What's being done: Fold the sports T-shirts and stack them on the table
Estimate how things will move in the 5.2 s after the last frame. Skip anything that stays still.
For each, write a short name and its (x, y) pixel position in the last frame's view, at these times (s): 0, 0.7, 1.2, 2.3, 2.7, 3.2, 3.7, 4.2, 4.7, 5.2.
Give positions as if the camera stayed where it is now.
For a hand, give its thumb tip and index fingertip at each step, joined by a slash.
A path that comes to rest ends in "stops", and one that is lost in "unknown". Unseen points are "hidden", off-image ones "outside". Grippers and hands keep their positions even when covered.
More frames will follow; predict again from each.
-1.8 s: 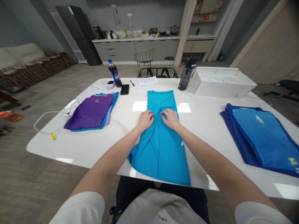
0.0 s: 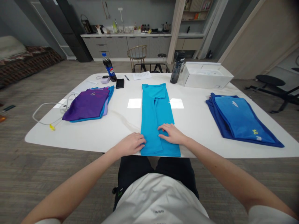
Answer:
turquoise T-shirt with white print: (158, 118) (158, 118) (158, 100) (156, 99) (156, 99) (157, 100) (156, 96) (156, 95) (156, 95) (157, 114)
left hand: (144, 146)/(146, 145) (144, 147)/(148, 148) (146, 108)/(150, 109) (145, 86)/(145, 86) (150, 84)/(149, 80) (156, 90)/(155, 87) (159, 99)/(159, 95) (158, 101)/(159, 97) (144, 106)/(145, 103) (140, 130)/(143, 126)
right hand: (160, 136)/(158, 131) (178, 144)/(175, 146) (174, 106)/(172, 106) (164, 85)/(165, 86) (162, 83)/(163, 80) (158, 89)/(160, 87) (160, 89)/(160, 88) (159, 102)/(160, 98) (170, 105)/(169, 104) (174, 130)/(171, 128)

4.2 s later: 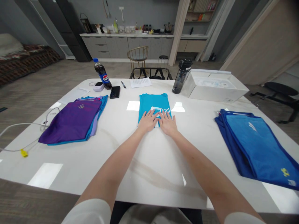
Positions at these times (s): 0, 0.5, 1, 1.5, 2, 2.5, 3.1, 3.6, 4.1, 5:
turquoise T-shirt with white print: (155, 110) (156, 112) (156, 138) (156, 145) (155, 144) (155, 143) (155, 142) (194, 159) outside (260, 145)
left hand: (157, 118)/(158, 112) (140, 124)/(142, 120) (134, 160)/(138, 152) (153, 124)/(152, 117) (149, 119)/(147, 113) (141, 118)/(138, 115) (141, 119)/(140, 117) (172, 114)/(169, 112) outside (212, 124)/(213, 122)
right hand: (159, 119)/(160, 112) (171, 124)/(171, 122) (177, 161)/(173, 156) (158, 123)/(160, 116) (160, 119)/(166, 112) (166, 116)/(171, 113) (167, 118)/(169, 117) (232, 137)/(228, 132) unknown

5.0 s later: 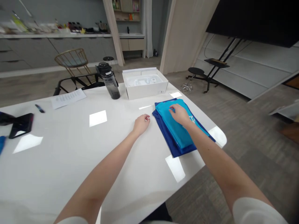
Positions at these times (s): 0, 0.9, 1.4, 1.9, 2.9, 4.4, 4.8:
turquoise T-shirt with white print: (179, 124) hidden hidden (185, 116) stops
purple T-shirt with pink striped sleeve: hidden outside outside (53, 189) (94, 173) (83, 169) (78, 173)
left hand: (148, 120)/(149, 118) outside outside (54, 163)/(50, 157) (91, 123)/(96, 122) (14, 161)/(10, 160) (41, 166)/(54, 159)
right hand: (170, 110)/(169, 108) (0, 184)/(8, 183) (8, 175)/(8, 160) (101, 176)/(94, 181) (119, 176)/(122, 178) (92, 147)/(95, 144) (76, 145)/(82, 137)

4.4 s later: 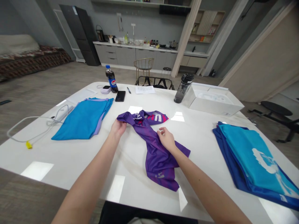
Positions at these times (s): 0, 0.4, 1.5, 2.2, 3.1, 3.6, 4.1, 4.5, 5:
purple T-shirt with pink striped sleeve: (155, 143) (155, 144) (154, 140) (160, 141) (160, 136) (164, 127) (164, 124) (163, 130) (151, 136)
left hand: (122, 115)/(121, 113) (132, 125)/(137, 125) (136, 124)/(136, 118) (140, 120)/(142, 117) (139, 104)/(138, 104) (155, 100)/(154, 99) (170, 131)/(172, 126) (146, 137)/(150, 138) (139, 167)/(140, 164)
right hand: (159, 131)/(159, 130) (153, 123)/(155, 121) (149, 120)/(150, 123) (177, 124)/(178, 121) (179, 110)/(181, 111) (178, 104)/(180, 102) (180, 133)/(185, 132) (167, 163)/(168, 162) (163, 160)/(164, 153)

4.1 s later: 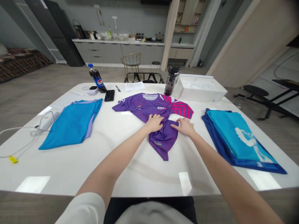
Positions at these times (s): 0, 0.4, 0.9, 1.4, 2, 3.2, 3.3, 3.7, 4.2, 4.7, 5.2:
purple T-shirt with pink striped sleeve: (156, 118) (154, 123) (144, 130) (150, 139) (151, 139) (147, 137) (147, 138) (147, 138) (153, 136) (151, 134) (151, 138)
left hand: (162, 123)/(164, 119) (139, 133)/(143, 133) (136, 162)/(136, 159) (131, 172)/(130, 167) (135, 170)/(129, 155) (130, 107)/(123, 105) (120, 108)/(112, 107) (130, 107)/(128, 104) (137, 104)/(134, 101) (142, 100)/(138, 97) (151, 115)/(149, 109)
right hand: (172, 124)/(177, 123) (159, 153)/(161, 152) (158, 151)/(158, 145) (194, 164)/(198, 169) (183, 165)/(189, 153) (141, 115)/(142, 110) (141, 115)/(142, 109) (155, 106)/(157, 103) (167, 101)/(170, 99) (156, 101)/(159, 98) (165, 113)/(169, 108)

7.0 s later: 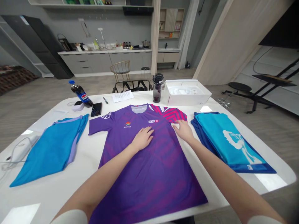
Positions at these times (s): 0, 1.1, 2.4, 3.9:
purple T-shirt with pink striped sleeve: (144, 159) (145, 144) (138, 147) (135, 149)
left hand: (152, 136)/(154, 131) (159, 109)/(160, 106) (135, 104)/(140, 111) (133, 120)/(131, 114)
right hand: (174, 125)/(175, 122) (178, 110)/(180, 110) (137, 100)/(138, 105) (144, 112)/(146, 108)

